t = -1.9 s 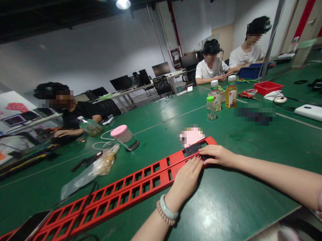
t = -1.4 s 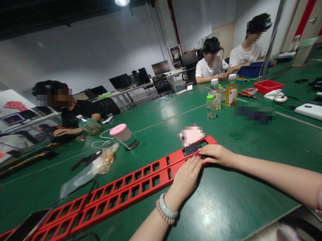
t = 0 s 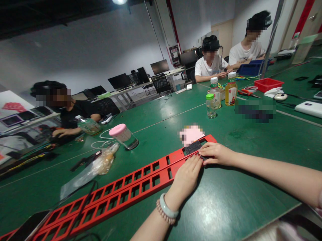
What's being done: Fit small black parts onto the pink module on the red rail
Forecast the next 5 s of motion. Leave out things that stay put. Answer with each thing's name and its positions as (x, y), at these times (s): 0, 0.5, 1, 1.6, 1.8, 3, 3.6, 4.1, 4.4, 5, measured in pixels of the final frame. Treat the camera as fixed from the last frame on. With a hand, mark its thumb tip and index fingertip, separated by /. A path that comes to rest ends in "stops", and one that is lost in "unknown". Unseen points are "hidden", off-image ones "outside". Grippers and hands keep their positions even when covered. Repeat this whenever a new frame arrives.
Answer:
small black part: hidden hidden hidden (184, 138) (184, 138) hidden (207, 151) (207, 153) (206, 154) (205, 155)
right hand: (205, 165)/(198, 157) (205, 166)/(198, 157) (195, 148)/(190, 145) (186, 142)/(182, 138) (185, 141)/(183, 139) (203, 156)/(197, 148) (206, 158)/(199, 149) (207, 161)/(199, 150) stops

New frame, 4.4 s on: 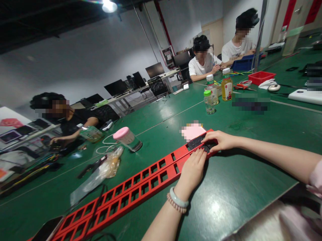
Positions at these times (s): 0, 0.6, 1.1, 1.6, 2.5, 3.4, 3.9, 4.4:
row of small black parts: (195, 143) (195, 143) (195, 143) (195, 143) (188, 135) (196, 131) stops
left hand: (202, 162)/(207, 153) (202, 163)/(208, 153) (202, 163)/(207, 153) (201, 163)/(207, 153) (199, 161)/(185, 149) stops
right hand: (210, 153)/(202, 144) (210, 153)/(202, 145) (210, 153)/(205, 148) (210, 154)/(209, 152) (186, 139)/(189, 131) (192, 154)/(196, 147) (192, 145)/(192, 146) (190, 147)/(190, 148)

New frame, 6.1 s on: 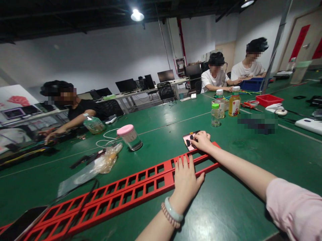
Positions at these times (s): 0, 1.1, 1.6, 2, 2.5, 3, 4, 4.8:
small black part: hidden (194, 139) (194, 147) (192, 151) (192, 152) (191, 153) (189, 155) (189, 156)
right hand: (191, 141)/(194, 142) (194, 139)/(189, 135) (194, 154)/(190, 145) (193, 156)/(187, 148) (193, 157)/(187, 148) (191, 159)/(185, 149) (191, 159)/(185, 151) (191, 159)/(187, 155)

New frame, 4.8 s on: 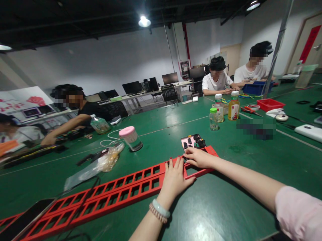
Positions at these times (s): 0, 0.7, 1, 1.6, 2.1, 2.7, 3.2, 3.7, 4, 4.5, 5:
small black part: hidden (200, 142) (203, 141) (203, 141) (201, 140) (192, 153) (191, 155) stops
right hand: (187, 162)/(183, 158) (196, 147)/(195, 139) (201, 146)/(199, 140) (201, 146)/(200, 140) (199, 145)/(196, 139) (192, 161)/(187, 150) (190, 162)/(186, 154) stops

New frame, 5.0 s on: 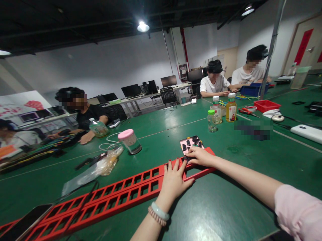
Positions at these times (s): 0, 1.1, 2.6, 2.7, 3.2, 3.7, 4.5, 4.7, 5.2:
right hand: (188, 163)/(185, 158) (188, 163)/(189, 162) (195, 149)/(189, 145) (194, 149)/(189, 147) (195, 149)/(191, 147) (196, 149)/(192, 147) (196, 148)/(192, 149) (196, 148)/(192, 146) (195, 147)/(192, 145)

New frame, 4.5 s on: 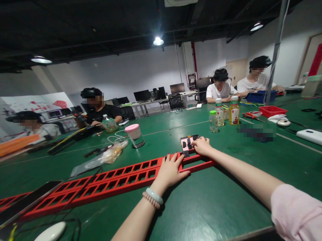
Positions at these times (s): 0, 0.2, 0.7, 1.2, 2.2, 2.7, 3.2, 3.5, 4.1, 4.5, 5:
small black part: (192, 141) (193, 141) (192, 140) (190, 142) (191, 146) (191, 147) (190, 149) (190, 150) (189, 151) hidden hidden
right hand: (195, 145)/(191, 146) (194, 144)/(191, 143) (193, 143)/(191, 142) (193, 145)/(190, 145) (191, 151)/(188, 144) (190, 153)/(187, 146) (190, 155)/(187, 148) (191, 156)/(186, 150) (191, 156)/(186, 151) stops

